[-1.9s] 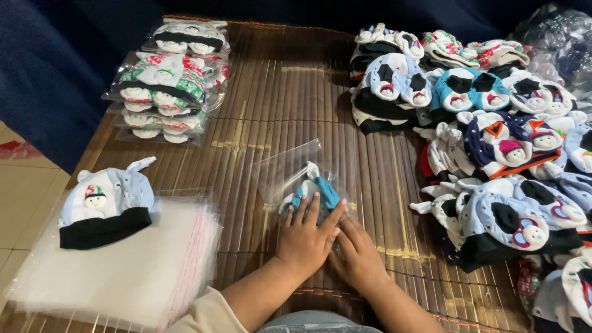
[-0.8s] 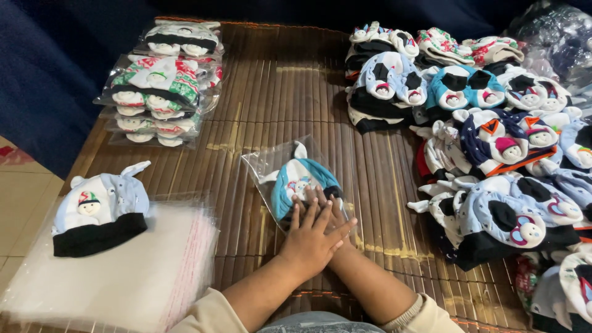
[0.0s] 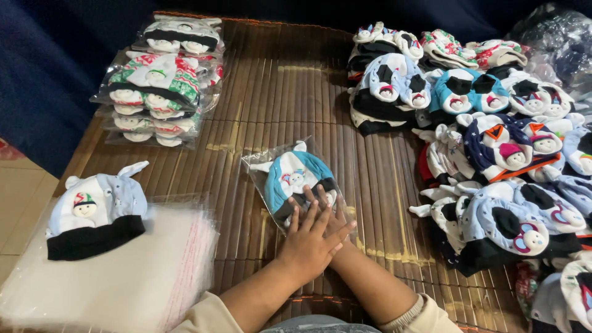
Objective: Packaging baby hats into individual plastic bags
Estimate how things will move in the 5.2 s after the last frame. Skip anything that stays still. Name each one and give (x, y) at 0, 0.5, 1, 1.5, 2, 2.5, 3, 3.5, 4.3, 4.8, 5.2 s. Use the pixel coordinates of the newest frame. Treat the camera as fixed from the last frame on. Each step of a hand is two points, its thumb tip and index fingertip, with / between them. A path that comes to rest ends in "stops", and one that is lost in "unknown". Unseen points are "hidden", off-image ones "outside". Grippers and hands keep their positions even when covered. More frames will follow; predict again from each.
teal and white baby hat with matching booties: (298, 180) (299, 181) (297, 180) (298, 179) (298, 181) (295, 180) (312, 188) stops
clear plastic bag: (298, 190) (302, 191) (299, 190) (301, 191) (302, 198) (297, 198) (314, 208) stops
left hand: (340, 246)/(353, 222) (340, 248)/(353, 225) (336, 247)/(348, 222) (332, 247)/(344, 225) (279, 215)/(270, 186) (263, 203)/(251, 182) (273, 193)/(267, 172) (306, 184)/(311, 156) (306, 182)/(310, 157) (308, 183)/(310, 157) (304, 177)/(305, 160)
right hand: (295, 223)/(290, 200) (290, 214)/(288, 194) (285, 209)/(283, 193) (285, 221)/(278, 204) (342, 279)/(327, 266) (335, 192)/(338, 191) (359, 207)/(362, 202) (315, 179)/(316, 156) (312, 179)/(314, 157) (316, 179)/(320, 159) (334, 176)/(336, 159)

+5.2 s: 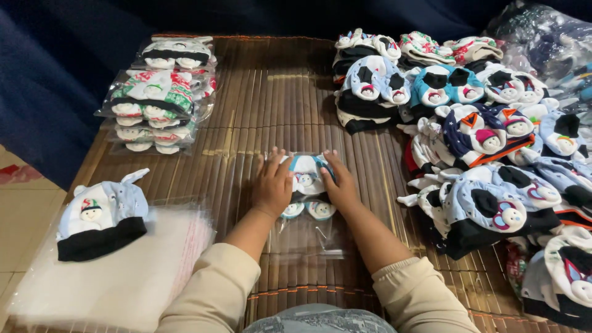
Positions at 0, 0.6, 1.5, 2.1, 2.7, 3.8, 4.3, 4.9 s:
clear plastic bag: (307, 203) (305, 205) (305, 207) (306, 208) (306, 206) (304, 197) (308, 180) (305, 186)
left hand: (293, 173)/(293, 156) (263, 220)/(259, 224) (261, 224)/(261, 223) (267, 223)/(264, 223) (265, 219)/(266, 219) (261, 213)/(264, 211) (265, 204)/(266, 201) (268, 221)/(266, 217)
right hand: (322, 170)/(323, 153) (346, 214)/(345, 214) (346, 220)/(345, 219) (346, 218)/(345, 218) (347, 218)/(348, 216) (349, 213)/(349, 211) (352, 205)/(351, 200) (344, 216)/(344, 212)

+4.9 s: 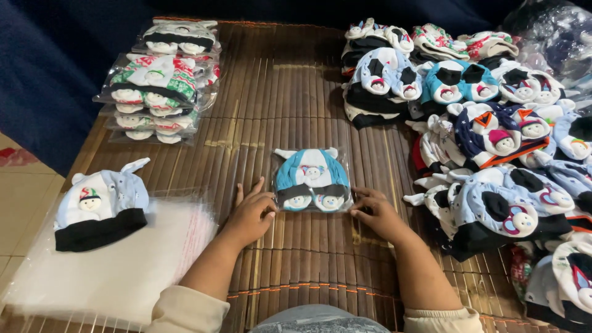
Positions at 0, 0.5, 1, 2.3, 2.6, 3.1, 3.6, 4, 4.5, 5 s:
teal and white baby hat with matching booties: (312, 179) (310, 178) (316, 184) (320, 190) stops
clear plastic bag: (312, 181) (310, 180) (316, 186) (320, 192) stops
left hand: (273, 215)/(272, 211) (275, 210)/(271, 209) (274, 208)/(270, 208) (320, 185)/(321, 160) (321, 186)/(321, 161) (321, 185)/(321, 162) (321, 185)/(319, 162) (319, 185)/(319, 162) (320, 185)/(318, 162) (319, 184)/(311, 157)
right hand: (350, 214)/(351, 209) (350, 207)/(355, 206) (353, 215)/(360, 216) (326, 182)/(328, 163) (326, 183)/(328, 163) (327, 183)/(327, 164) (326, 183)/(327, 165) (325, 182)/(327, 165) (326, 182)/(326, 165) (325, 181)/(332, 163)

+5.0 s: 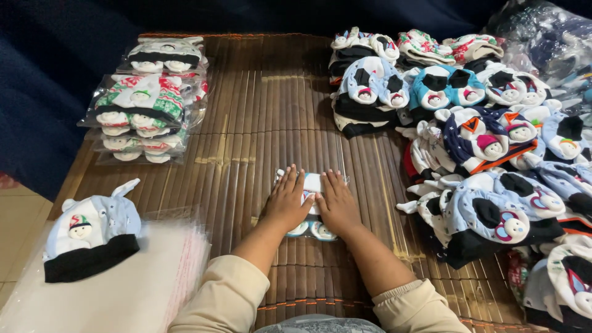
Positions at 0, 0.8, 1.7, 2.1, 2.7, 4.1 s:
teal and white baby hat with matching booties: (312, 203) (312, 203) (309, 206) (309, 208) (308, 207) (259, 180)
clear plastic bag: (312, 205) (312, 205) (309, 208) (311, 210) (309, 208) (259, 182)
left hand: (311, 198)/(301, 171) (293, 181)/(289, 162) (307, 200)/(296, 173) (286, 197)/(277, 176) (263, 216)/(258, 224) (236, 176)/(230, 170)
right hand: (316, 195)/(323, 176) (326, 187)/(329, 172) (307, 208)/(313, 183) (302, 228)/(312, 190) (301, 243)/(300, 206) (316, 241)/(320, 214)

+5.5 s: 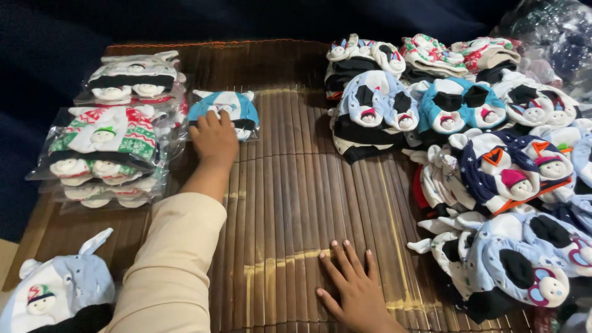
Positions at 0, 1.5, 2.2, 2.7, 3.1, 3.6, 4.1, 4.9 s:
light blue baby hat with black brim: (363, 105) (363, 105) (363, 105) (366, 109) (378, 89) (373, 73) (292, 126) (289, 242)
light blue snowman bootie: (366, 103) (366, 103) (366, 103) (372, 100) (382, 81) (378, 64) (291, 110) (277, 264)
light blue snowman bootie: (403, 109) (403, 109) (403, 109) (406, 101) (393, 101) (374, 102) (348, 104) (322, 261)
left hand: (230, 126)/(221, 111) (261, 217)/(246, 193) (265, 221)/(249, 196) (265, 221)/(249, 196) (263, 218)/(246, 193) (264, 218)/(247, 194) (263, 216)/(249, 195) (245, 217)/(241, 209)
right hand: (318, 291)/(324, 253) (326, 286)/(330, 250) (373, 156)/(371, 130) (384, 119)/(381, 104) (402, 98)/(398, 84) (399, 76)/(401, 71) (309, 120)/(310, 110) (298, 287)/(291, 264)

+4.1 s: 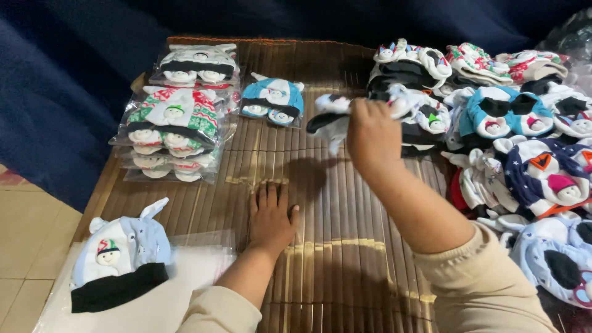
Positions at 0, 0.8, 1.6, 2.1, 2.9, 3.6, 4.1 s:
light blue baby hat with black brim: (338, 120) (323, 234) (322, 241) (322, 241) (322, 241) (325, 238) (323, 233)
light blue snowman bootie: (340, 105) (311, 254) (299, 256) (260, 231) stops
light blue snowman bootie: (400, 102) (358, 255) (356, 255) (371, 231) (372, 231) (380, 229) (366, 253)
left hand: (297, 207)/(284, 186) (280, 206)/(277, 198) (316, 266)/(317, 236) (267, 251)/(280, 226) (310, 268)/(308, 244) (312, 251)/(315, 240) (308, 227)/(312, 218)
right hand: (355, 116)/(358, 106) (329, 279)/(324, 255) (357, 271)/(349, 249) (369, 247)/(362, 223) (369, 251)/(363, 225) (383, 246)/(385, 222) (360, 268)/(366, 247)

